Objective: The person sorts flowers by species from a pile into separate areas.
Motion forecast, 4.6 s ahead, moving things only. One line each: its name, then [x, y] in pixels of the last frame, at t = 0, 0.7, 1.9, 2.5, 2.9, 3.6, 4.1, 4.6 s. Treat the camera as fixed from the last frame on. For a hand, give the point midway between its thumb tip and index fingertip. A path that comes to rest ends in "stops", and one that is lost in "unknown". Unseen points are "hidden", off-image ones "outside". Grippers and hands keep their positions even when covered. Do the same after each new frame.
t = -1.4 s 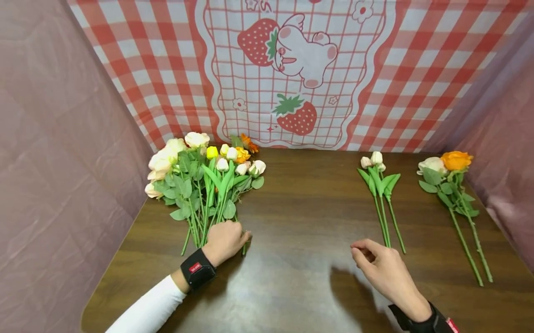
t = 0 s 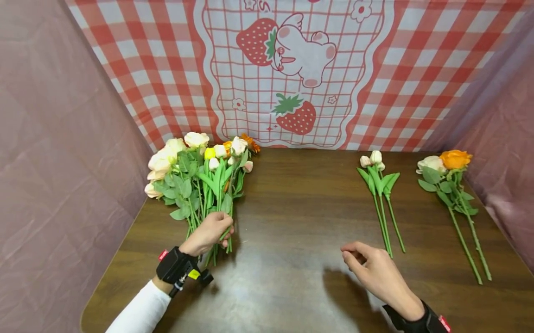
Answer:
peach rose: hidden [235, 184] [242, 176] [272, 170] [307, 183] [372, 192] [463, 190] [446, 198]
left hand: [237, 225] [237, 218] [250, 213] [281, 226] [302, 240] [286, 253] [278, 255] [278, 258]
right hand: [346, 250] [344, 254] [324, 257] [299, 235] [299, 221] [374, 232] [468, 220] [456, 230]

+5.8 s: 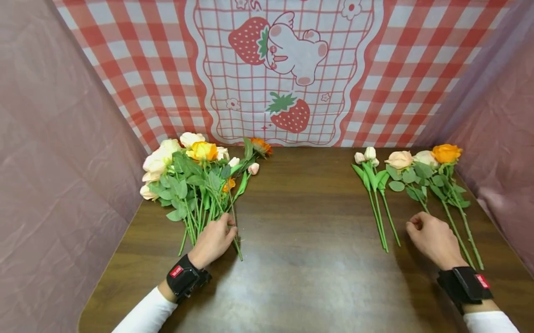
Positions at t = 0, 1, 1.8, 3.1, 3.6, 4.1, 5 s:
orange rose: [217, 194] [220, 183] [256, 169] [435, 169] [446, 194] stops
left hand: [240, 225] [239, 214] [266, 230] [251, 235] [243, 232] [241, 230] [238, 237]
right hand: [414, 223] [421, 213] [304, 230] [438, 205] [464, 222] unknown

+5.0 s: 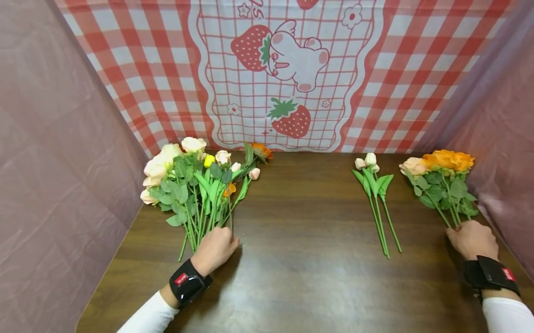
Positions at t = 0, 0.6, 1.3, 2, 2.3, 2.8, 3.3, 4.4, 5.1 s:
small pale pink rose: [229, 192] [227, 192] [256, 171] [333, 185] [390, 177] [448, 192] hidden [440, 198] [440, 198]
pale yellow tulip: hidden hidden [213, 199] [213, 199] [213, 199] [213, 199] [213, 199] [212, 200] [221, 187]
left hand: [238, 242] [237, 238] [268, 233] [304, 255] [279, 248] [262, 245] [243, 237] [214, 230] [220, 214]
right hand: [453, 236] [430, 221] [304, 239] [328, 237] [384, 224] [467, 233] unknown

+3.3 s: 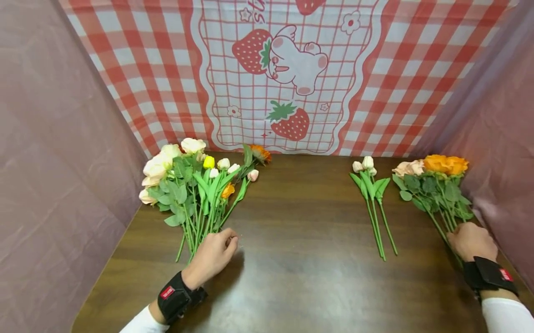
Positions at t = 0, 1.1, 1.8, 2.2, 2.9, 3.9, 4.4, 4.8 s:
pale yellow tulip: [211, 201] [211, 201] [220, 188] [251, 170] [281, 193] [378, 200] [375, 201] [363, 206]
white tulip: hidden hidden hidden [248, 207] [268, 227] stops
left hand: [242, 237] [212, 231] [219, 215] [251, 223] [282, 248] [278, 258] stops

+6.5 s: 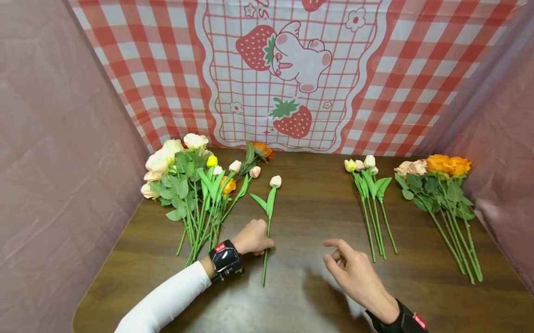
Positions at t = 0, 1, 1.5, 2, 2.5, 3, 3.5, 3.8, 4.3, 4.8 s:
white tulip: [269, 226] [307, 205] [338, 196] [368, 197] [363, 204] [352, 207] [343, 207] [351, 207] stops
left hand: [273, 246] [310, 237] [308, 242] [300, 257] [292, 260] [287, 261] [277, 254] [259, 236] [238, 221] [230, 216]
right hand: [327, 250] [305, 252] [331, 239] [367, 228] [368, 232] [365, 232] [365, 232] [367, 233] [361, 234] [346, 243]

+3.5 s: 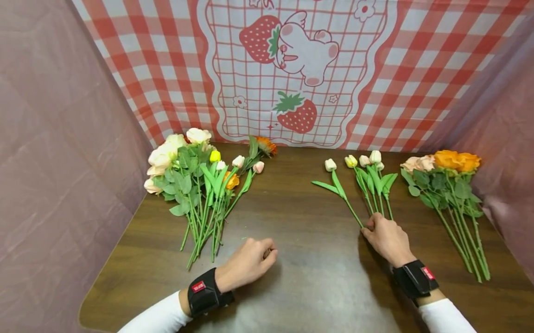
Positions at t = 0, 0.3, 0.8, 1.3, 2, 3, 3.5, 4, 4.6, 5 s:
pale pink tulip: [238, 199] [238, 199] [238, 199] [237, 198] [257, 197] [309, 201] [303, 211] [329, 205] [362, 207] [360, 209]
left hand: [281, 251] [262, 233] [242, 217] [233, 212] [247, 211] [301, 236] [307, 240] [298, 243] [278, 246] [275, 246]
right hand: [371, 229] [372, 231] [366, 231] [351, 241] [332, 249] [299, 257] [301, 257] [328, 247] [369, 232] [368, 235]

